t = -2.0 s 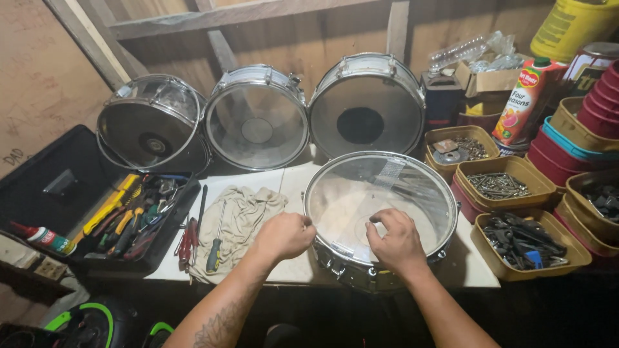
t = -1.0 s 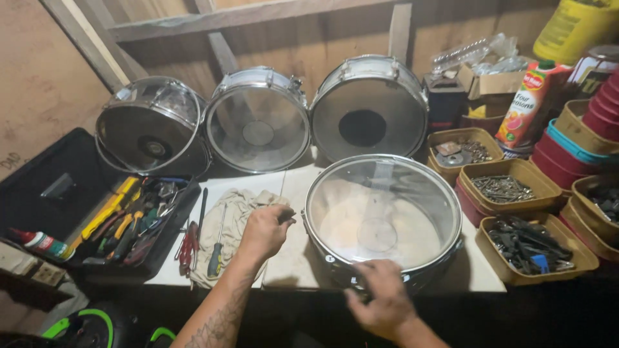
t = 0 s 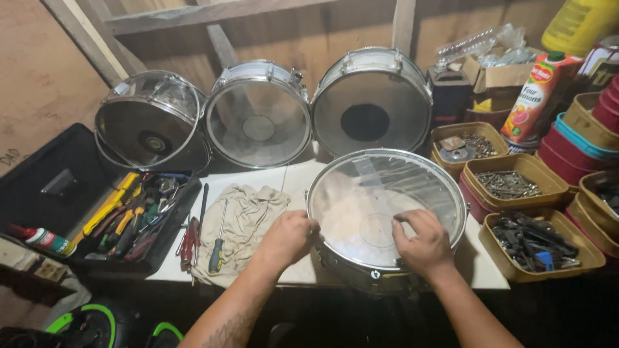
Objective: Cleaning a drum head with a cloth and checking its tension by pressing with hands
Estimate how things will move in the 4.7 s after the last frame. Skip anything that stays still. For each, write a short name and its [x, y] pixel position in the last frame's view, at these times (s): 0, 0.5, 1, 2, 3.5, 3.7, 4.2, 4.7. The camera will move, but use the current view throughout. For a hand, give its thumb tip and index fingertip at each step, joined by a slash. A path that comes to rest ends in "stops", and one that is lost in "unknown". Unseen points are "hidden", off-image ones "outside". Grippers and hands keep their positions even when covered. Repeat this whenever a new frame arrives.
small metal drum key: [315, 230] [313, 231] [311, 233] [313, 236] [321, 230] [313, 233] [291, 221] [275, 229]
left hand: [313, 237]/[316, 237] [315, 230]/[315, 224] [301, 222]/[303, 219] [313, 226]/[313, 223] [319, 224]/[306, 243] [325, 237]/[313, 236] [294, 222]/[291, 219] [274, 231]/[278, 227]
right hand: [395, 220]/[394, 220] [397, 220]/[397, 218] [399, 220]/[399, 219] [399, 220]/[399, 221] [399, 222]/[399, 222] [397, 222]/[397, 222] [309, 277]/[317, 239] [337, 289]/[343, 256]

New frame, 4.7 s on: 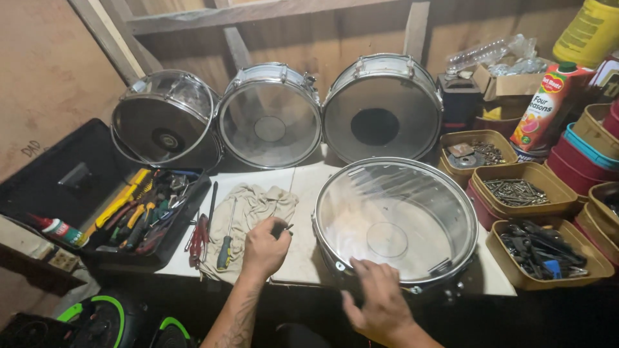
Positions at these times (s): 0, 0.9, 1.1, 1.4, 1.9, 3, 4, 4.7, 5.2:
snare drum with clear head: [396, 225] [392, 227] [392, 227] [392, 228] [393, 228] [396, 230] [392, 229] [386, 216] [387, 217]
small metal drum key: [285, 230] [316, 242] [318, 236] [312, 240] [314, 238] [313, 236] [296, 230] [313, 238] hidden
left hand: [285, 232]/[288, 228] [306, 238]/[319, 243] [321, 238]/[312, 236] [300, 236]/[309, 231] [299, 235]/[309, 230] [325, 229]/[310, 240] [301, 231]/[303, 224] [318, 240]/[320, 231] [315, 243]/[327, 243]
right hand: [345, 292]/[353, 260] [387, 252]/[387, 243] [382, 253]/[381, 244] [383, 253]/[383, 242] [383, 251]/[384, 243] [384, 253]/[385, 244] [309, 296]/[317, 258] [406, 235]/[406, 220] [384, 228]/[386, 220]

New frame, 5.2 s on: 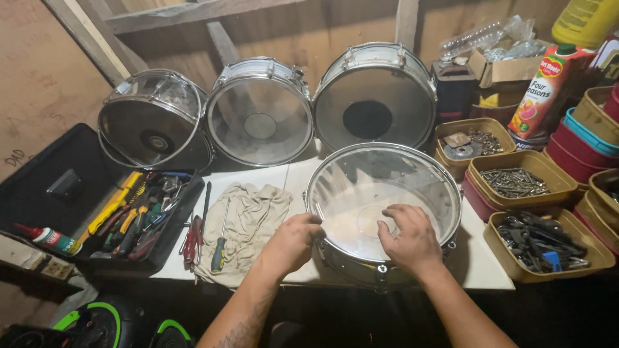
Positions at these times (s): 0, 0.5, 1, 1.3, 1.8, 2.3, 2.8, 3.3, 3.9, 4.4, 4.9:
left hand: [310, 240]/[322, 240] [315, 238]/[321, 242] [316, 229]/[317, 224] [317, 221]/[316, 220] [322, 220]/[316, 219] [321, 223]/[318, 221] [321, 224]/[314, 219] [320, 223]/[317, 219] [322, 231]/[318, 251] [329, 237]/[322, 230] [337, 238]/[328, 242]

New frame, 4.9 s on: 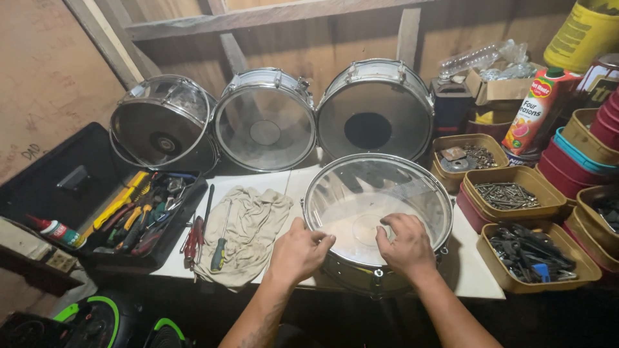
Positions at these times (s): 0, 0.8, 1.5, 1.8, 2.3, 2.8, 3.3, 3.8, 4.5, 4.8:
small metal drum key: hidden hidden [318, 231] [300, 220] [303, 222] [312, 227] hidden hidden hidden [304, 222]
left hand: [333, 238]/[325, 242] [318, 227]/[301, 258] [323, 235]/[309, 242] [304, 220]/[300, 220] [307, 221]/[309, 217] [318, 227]/[306, 235] [318, 219]/[293, 206] [315, 210]/[303, 223] [322, 218]/[308, 228] [315, 220]/[312, 223]
right hand: [378, 228]/[381, 222] [365, 246]/[367, 250] [335, 277]/[337, 247] [370, 276]/[371, 262] [380, 272]/[379, 263] [379, 273]/[377, 265] [380, 272]/[379, 264] [379, 273]/[379, 265] [380, 273]/[380, 265] [402, 263]/[403, 261]

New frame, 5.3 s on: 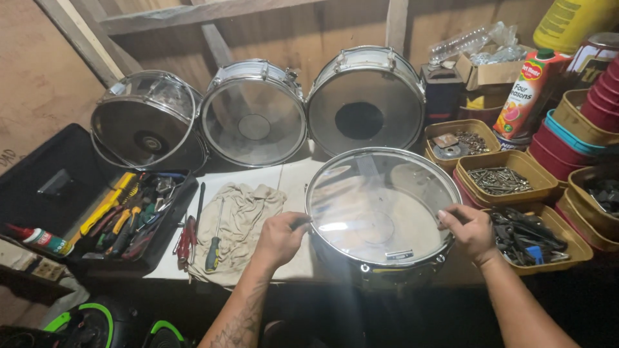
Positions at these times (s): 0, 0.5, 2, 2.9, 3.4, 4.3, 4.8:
snare drum with clear head: [384, 215] [384, 215] [380, 215] [377, 213] stops
small metal drum key: [303, 224] [307, 224] [302, 239] stops
left hand: [306, 226]/[312, 219] [306, 227]/[315, 226] [311, 240]/[311, 235] [310, 240]/[309, 233] [310, 238]/[313, 234] [306, 239]/[309, 234] [315, 235]/[311, 233]
right hand: [438, 211]/[438, 217] [389, 229]/[389, 227] [370, 231]/[368, 229] [307, 228]/[317, 226] [311, 235]/[316, 230] [307, 231]/[317, 226] [310, 225]/[317, 226]

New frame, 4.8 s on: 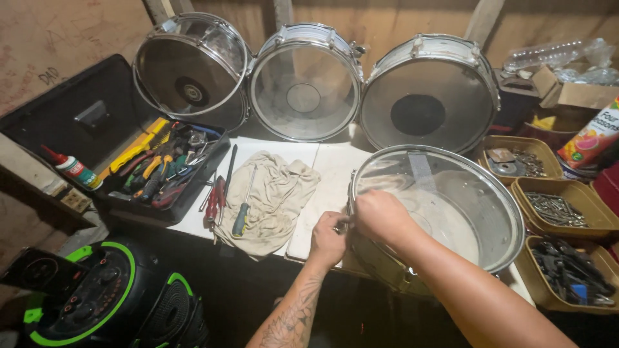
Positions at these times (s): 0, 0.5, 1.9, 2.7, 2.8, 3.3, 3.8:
beige cloth rag: [266, 201] [266, 201] [280, 197] [287, 202] [287, 202] [287, 202] [272, 190]
green and yellow handled screwdriver: [242, 212] [246, 200] [202, 197] stops
long black metal file: [229, 171] [229, 171] [229, 171] [237, 195] [235, 194] [224, 180] [224, 180]
left hand: [357, 227]/[352, 223] [246, 215]/[240, 213] [275, 220]/[272, 217] [235, 231]/[225, 223] [226, 232]/[227, 226] [262, 205]/[247, 182] [250, 181]/[246, 175]
right hand: [358, 216]/[364, 218] [359, 221]/[362, 220] [355, 219]/[363, 219] [357, 218]/[360, 217] [354, 214]/[363, 217] [359, 219]/[367, 219] [320, 196]/[324, 185]

